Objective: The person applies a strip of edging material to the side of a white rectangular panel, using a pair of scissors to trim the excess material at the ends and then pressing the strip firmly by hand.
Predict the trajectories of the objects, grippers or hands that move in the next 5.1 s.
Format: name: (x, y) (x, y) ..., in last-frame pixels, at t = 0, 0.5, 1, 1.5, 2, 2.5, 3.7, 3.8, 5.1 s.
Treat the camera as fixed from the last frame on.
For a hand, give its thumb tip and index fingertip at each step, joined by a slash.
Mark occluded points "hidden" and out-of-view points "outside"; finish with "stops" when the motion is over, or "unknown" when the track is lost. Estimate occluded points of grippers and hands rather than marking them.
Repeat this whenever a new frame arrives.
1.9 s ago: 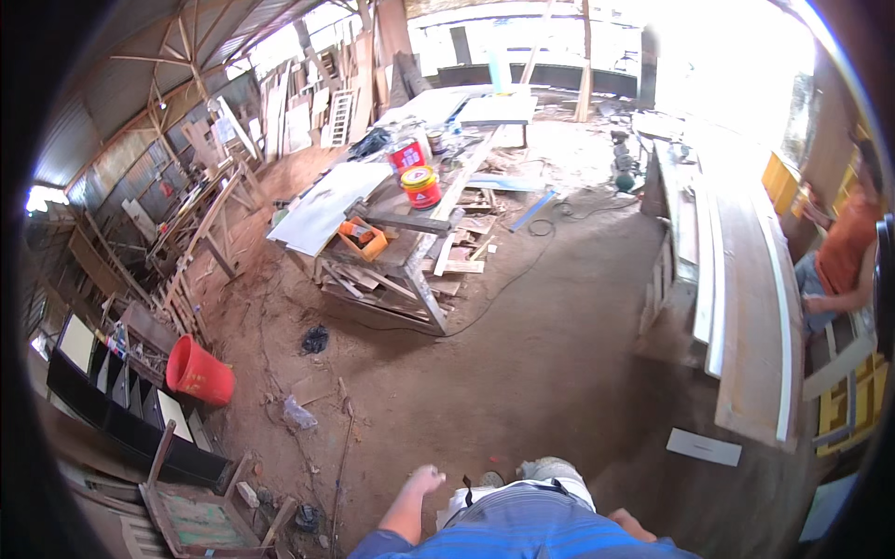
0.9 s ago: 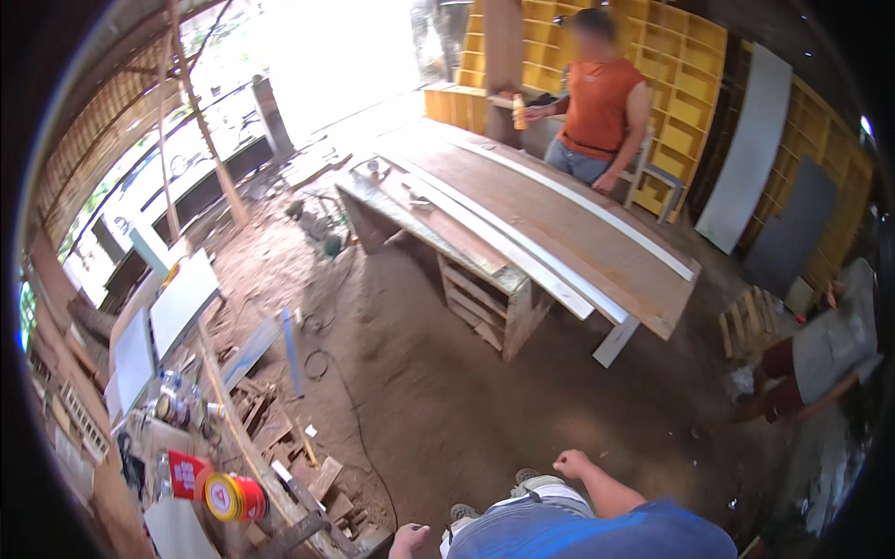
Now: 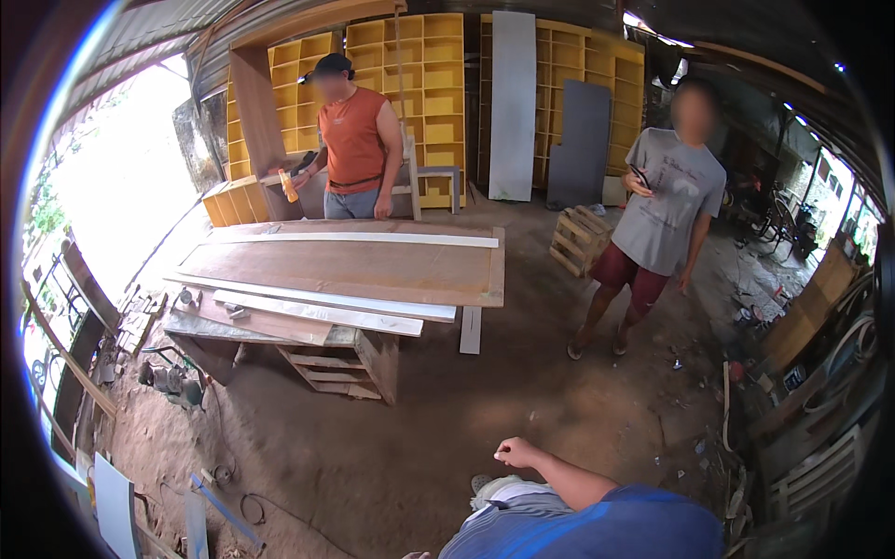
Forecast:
left hand: (433, 544)/(423, 540) (246, 500)/(231, 467) (142, 317)/(127, 304) (106, 277)/(103, 268) (121, 281)/(119, 277) (210, 432)/(212, 437) (206, 411)/(207, 415) (206, 410)/(206, 414) (211, 416)/(211, 420)
right hand: (494, 457)/(497, 456) (438, 449)/(443, 448) (302, 312)/(304, 315) (253, 211)/(258, 209) (251, 207)/(264, 199) (248, 205)/(266, 197) (271, 205)/(282, 203) (271, 206)/(280, 204) (257, 222)/(273, 218)

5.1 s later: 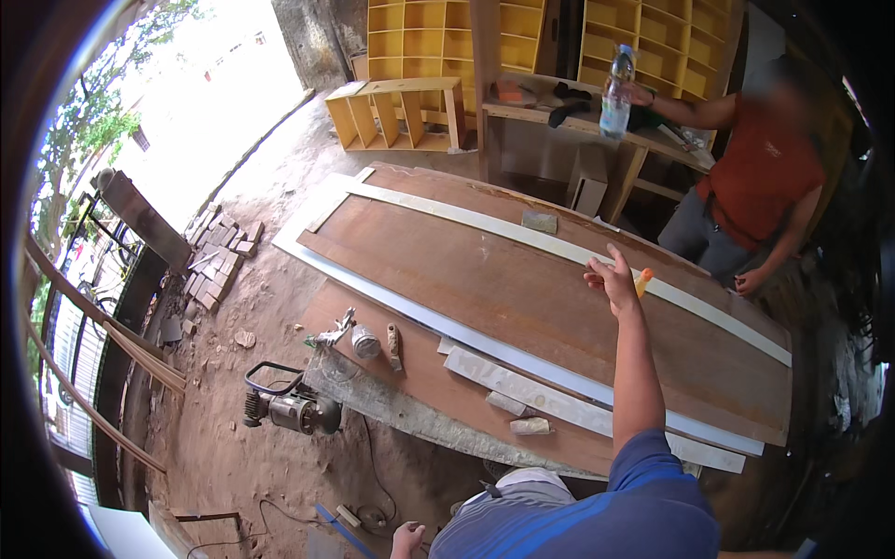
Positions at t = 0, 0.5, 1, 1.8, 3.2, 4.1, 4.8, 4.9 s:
left hand: (423, 526)/(415, 522) (429, 530)/(421, 526) (427, 540)/(421, 538) (452, 546)/(445, 546) (445, 546)/(438, 545) (428, 535)/(422, 533) (425, 520)/(418, 517) (426, 522)/(420, 517)
right hand: (592, 258)/(607, 246) (513, 341)/(513, 330) (490, 380)/(492, 371) (445, 368)/(444, 361) (459, 375)/(460, 369) (501, 373)/(504, 364) (533, 374)/(537, 365) (535, 373)/(539, 364)

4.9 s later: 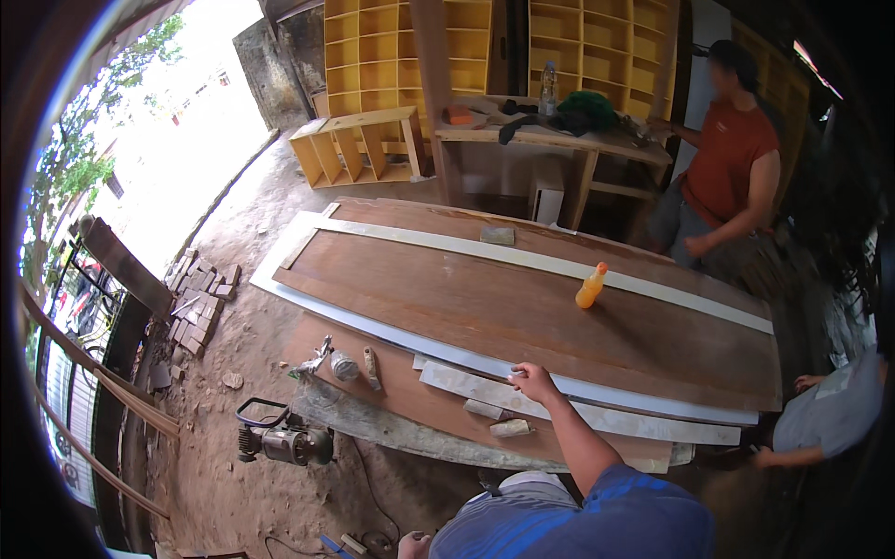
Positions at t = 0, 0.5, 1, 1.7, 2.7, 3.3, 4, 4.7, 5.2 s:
left hand: (428, 536)/(421, 533) (432, 542)/(425, 539) (434, 553)/(430, 552) (438, 558)/outside outside outside outside outside outside
right hand: (509, 377)/(512, 369) (487, 384)/(490, 377) (458, 378)/(460, 370) (419, 422)/(417, 416) outside outside unknown

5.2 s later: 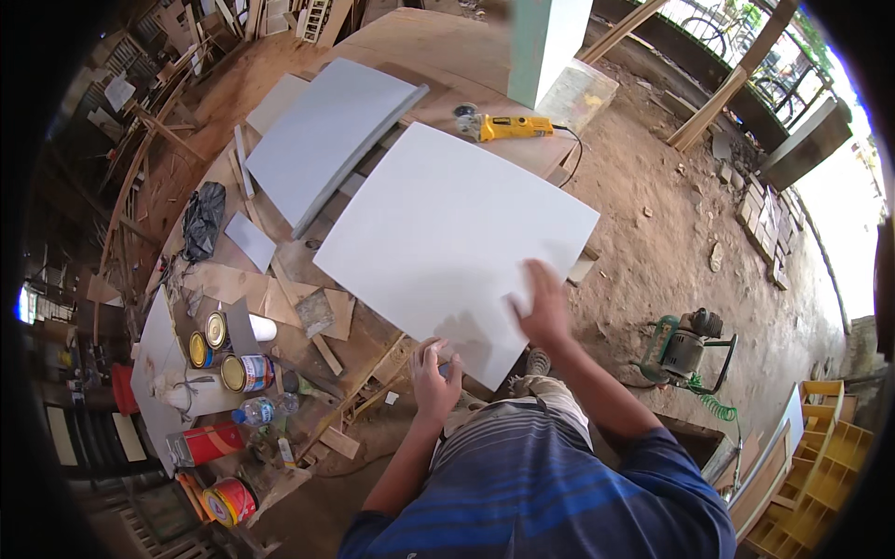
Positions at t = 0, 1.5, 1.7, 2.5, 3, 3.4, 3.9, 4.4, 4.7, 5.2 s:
white rectangular panel: (456, 246) (440, 245) (438, 251) (447, 248) (447, 248) (447, 248) (447, 248) (433, 244) (422, 253) (434, 257)
left hand: (456, 357)/(446, 343) (470, 365)/(477, 369) (472, 362)/(479, 368) (446, 426)/(463, 413) (464, 431)/(476, 419) (458, 430)/(468, 418) (457, 408)/(465, 397) (500, 354)/(500, 349) (499, 344)/(498, 342) (490, 358)/(484, 355)
right hand: (509, 301)/(531, 265) (351, 364)/(325, 331) (374, 230)/(367, 194) (434, 279)/(422, 236) (490, 236)/(481, 204) (495, 409)/(461, 395) (553, 183)/(569, 161) (370, 262)/(351, 236) (370, 196)/(375, 162) (366, 231)/(354, 204)

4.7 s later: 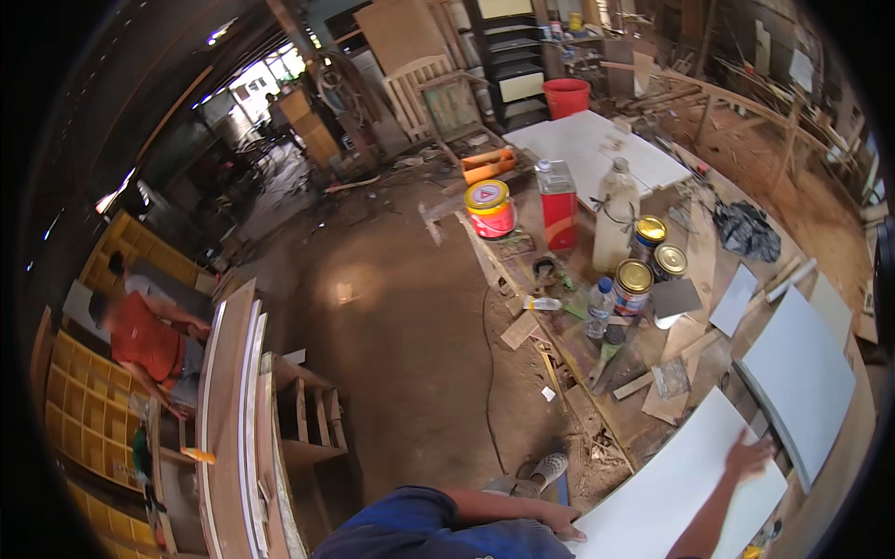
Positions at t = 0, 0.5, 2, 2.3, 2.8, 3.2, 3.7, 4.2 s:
left hand: (583, 537)/(581, 531) (575, 527)/(576, 517) (564, 527)/(562, 517) stops
right hand: (745, 431)/(769, 438) (721, 432)/(745, 420) outside outside outside outside outside outside

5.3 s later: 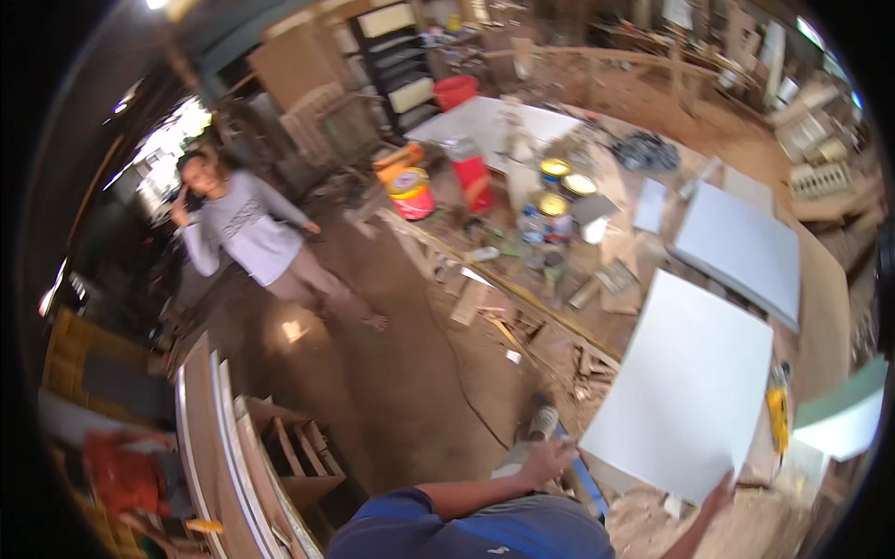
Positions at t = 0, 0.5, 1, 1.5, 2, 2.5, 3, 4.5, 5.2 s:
white rectangular panel: (685, 384) (688, 386) (687, 386) (692, 416) (687, 384) (690, 380) (687, 386) (686, 394) (688, 394)
worn gray square of sandpaper: (617, 277) (617, 277) (617, 277) (617, 277) (617, 277) (618, 277) (614, 278) (594, 296) (594, 296)
left hand: (574, 454)/(573, 442) (569, 452)/(576, 431) (572, 452)/(574, 428) (570, 444)/(577, 429) (586, 296)/(582, 292) (631, 298)/(631, 284) (613, 291)/(605, 267) (655, 272)/(666, 274) (634, 253)/(629, 250)
right hand: (729, 471)/(727, 480) (729, 472)/(730, 490) (731, 472)/(728, 491) (729, 490)/(733, 506) (626, 438)/(652, 435) (576, 449)/(624, 428) (566, 459)/(617, 440) (620, 472)/(610, 469) (628, 486)/(614, 478)

